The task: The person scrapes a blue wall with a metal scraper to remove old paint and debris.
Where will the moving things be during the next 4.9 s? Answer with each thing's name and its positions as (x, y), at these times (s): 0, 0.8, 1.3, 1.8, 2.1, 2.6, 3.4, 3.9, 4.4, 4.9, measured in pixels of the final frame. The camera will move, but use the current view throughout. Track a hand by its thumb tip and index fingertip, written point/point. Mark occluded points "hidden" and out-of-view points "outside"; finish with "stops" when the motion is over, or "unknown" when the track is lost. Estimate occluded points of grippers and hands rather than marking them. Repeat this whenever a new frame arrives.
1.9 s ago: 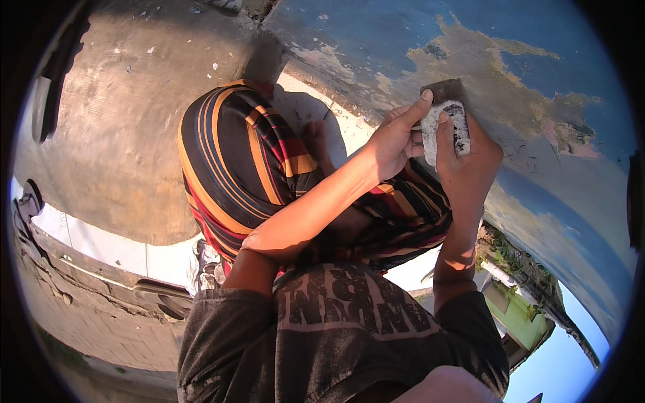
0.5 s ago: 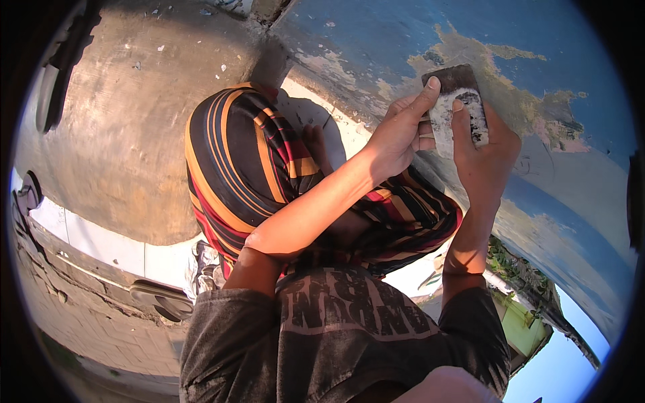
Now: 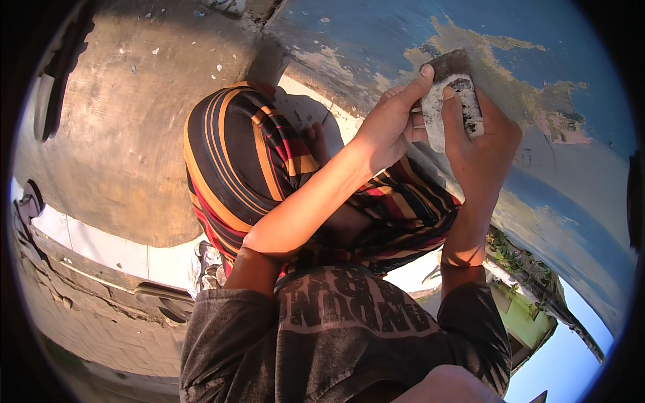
metal scraper with white handle: (450, 96) (452, 127) (414, 122) (415, 124) (415, 127) (421, 124) (421, 128) (404, 139) (386, 163) (370, 138)
left hand: (428, 69)/(448, 86) (456, 124)/(434, 123) (415, 114)/(408, 113) (419, 113)/(414, 116) (417, 116)/(414, 118) (427, 116)/(419, 119) (424, 115)/(418, 123) (408, 129)/(391, 126) (351, 113)/(346, 104) (345, 89)/(332, 78)
right hand: (447, 92)/(454, 88) (448, 136)/(444, 121) (413, 127)/(413, 127) (415, 125)/(418, 125) (415, 128)/(420, 126) (417, 125)/(422, 122) (420, 129)/(424, 126) (403, 142)/(399, 134) (381, 170)/(387, 158) (371, 147)/(373, 131)

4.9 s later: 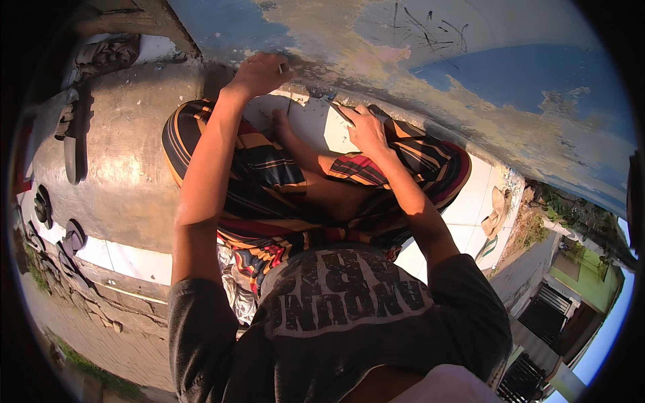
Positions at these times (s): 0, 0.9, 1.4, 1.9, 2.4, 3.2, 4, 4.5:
metal scraper with white handle: (345, 114) (438, 80) (439, 86) (437, 81) (432, 88) (431, 83) stops
right hand: (350, 122)/(345, 107) (440, 88)/(427, 58) (445, 94)/(437, 66) (434, 85)/(429, 60) (432, 93)/(426, 66) (432, 94)/(419, 62) (430, 102)/(414, 63) (434, 101)/(419, 63)

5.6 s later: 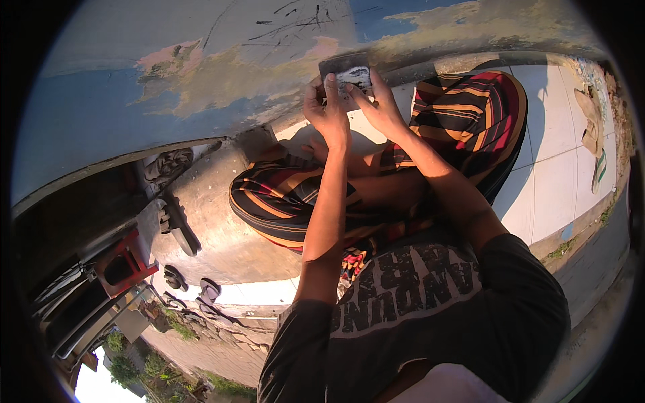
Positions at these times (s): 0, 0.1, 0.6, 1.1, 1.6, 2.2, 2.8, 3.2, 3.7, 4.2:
left hand: (333, 76)/(335, 77) (328, 71)/(331, 79) (326, 72)/(337, 79) (329, 70)/(341, 79) (333, 65)/(342, 82) (332, 66)/(342, 79) (330, 65)/(342, 77) (334, 67)/(344, 76) (332, 65)/(346, 73) (332, 64)/(347, 70)
right hand: (349, 88)/(354, 75) (342, 84)/(348, 74) (342, 79)/(346, 71) (349, 77)/(351, 69) (350, 72)/(351, 64) (349, 75)/(353, 70) (348, 74)/(350, 67) (350, 75)/(352, 68) (352, 72)/(354, 66) (349, 69)/(350, 63)

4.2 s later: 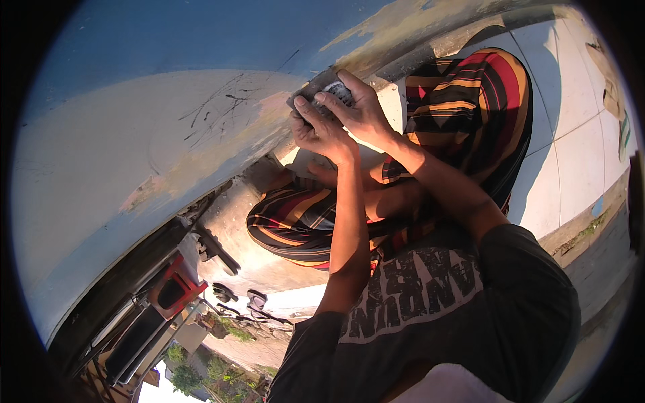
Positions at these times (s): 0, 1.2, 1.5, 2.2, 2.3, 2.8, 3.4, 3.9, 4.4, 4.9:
right hand: (318, 91)/(318, 82) (316, 87)/(318, 80) (330, 91)/(338, 89) (320, 88)/(324, 82) (321, 85)/(323, 80) (322, 85)/(323, 80) (325, 85)/(326, 81) (320, 84)/(321, 79) stops

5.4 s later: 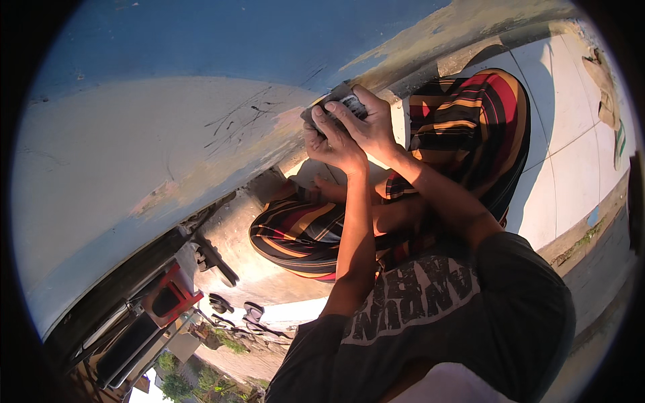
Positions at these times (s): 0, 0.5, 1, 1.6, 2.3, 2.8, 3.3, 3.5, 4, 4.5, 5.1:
metal scraper with white handle: (338, 109) (335, 112) (337, 112) (337, 110) (333, 111) (345, 120) (335, 111) (333, 105) (339, 109) (338, 110) (331, 110)
left hand: (315, 106)/(329, 106) (311, 109)/(329, 111) (319, 116)/(329, 110) (320, 112)/(328, 109) (313, 114)/(321, 113) (326, 124)/(334, 123) (315, 111)/(323, 109) (315, 108)/(326, 108) (318, 108)/(328, 109) (317, 113)/(328, 111) (312, 112)/(323, 111)
right hand: (330, 102)/(332, 97) (329, 106)/(331, 103) (332, 109)/(336, 106) (332, 106)/(338, 106) (326, 103)/(331, 101) (340, 117)/(349, 115) (327, 104)/(331, 99) (326, 101)/(333, 101) (330, 102)/(336, 98) (329, 107)/(335, 102) (324, 103)/(331, 98)

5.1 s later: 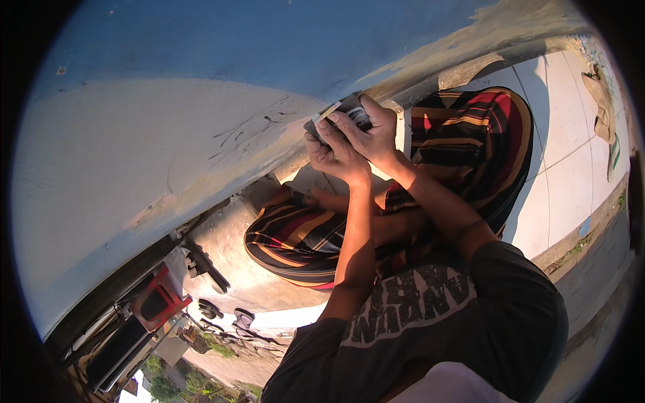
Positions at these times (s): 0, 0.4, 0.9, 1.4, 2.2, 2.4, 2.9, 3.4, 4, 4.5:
metal scraper with white handle: (341, 119) (381, 135) (378, 131) (377, 132) (373, 137) (383, 126) (380, 125) stops
left hand: (322, 120)/(332, 120) (309, 131)/(328, 128) (327, 103)/(336, 107) (324, 109)/(330, 111) (339, 133)/(338, 139) (332, 113)/(333, 115) (319, 105)/(324, 104) (318, 105)/(323, 106) (312, 121)/(316, 120) (290, 154)/(294, 149)
right hand: (335, 111)/(342, 107) (373, 120)/(382, 119) (372, 120)/(388, 129) (372, 119)/(388, 131) (369, 125)/(375, 122) (379, 114)/(387, 113) (380, 112)/(383, 110) (378, 111)/(392, 123) (377, 112)/(387, 119) (377, 113)/(387, 118)

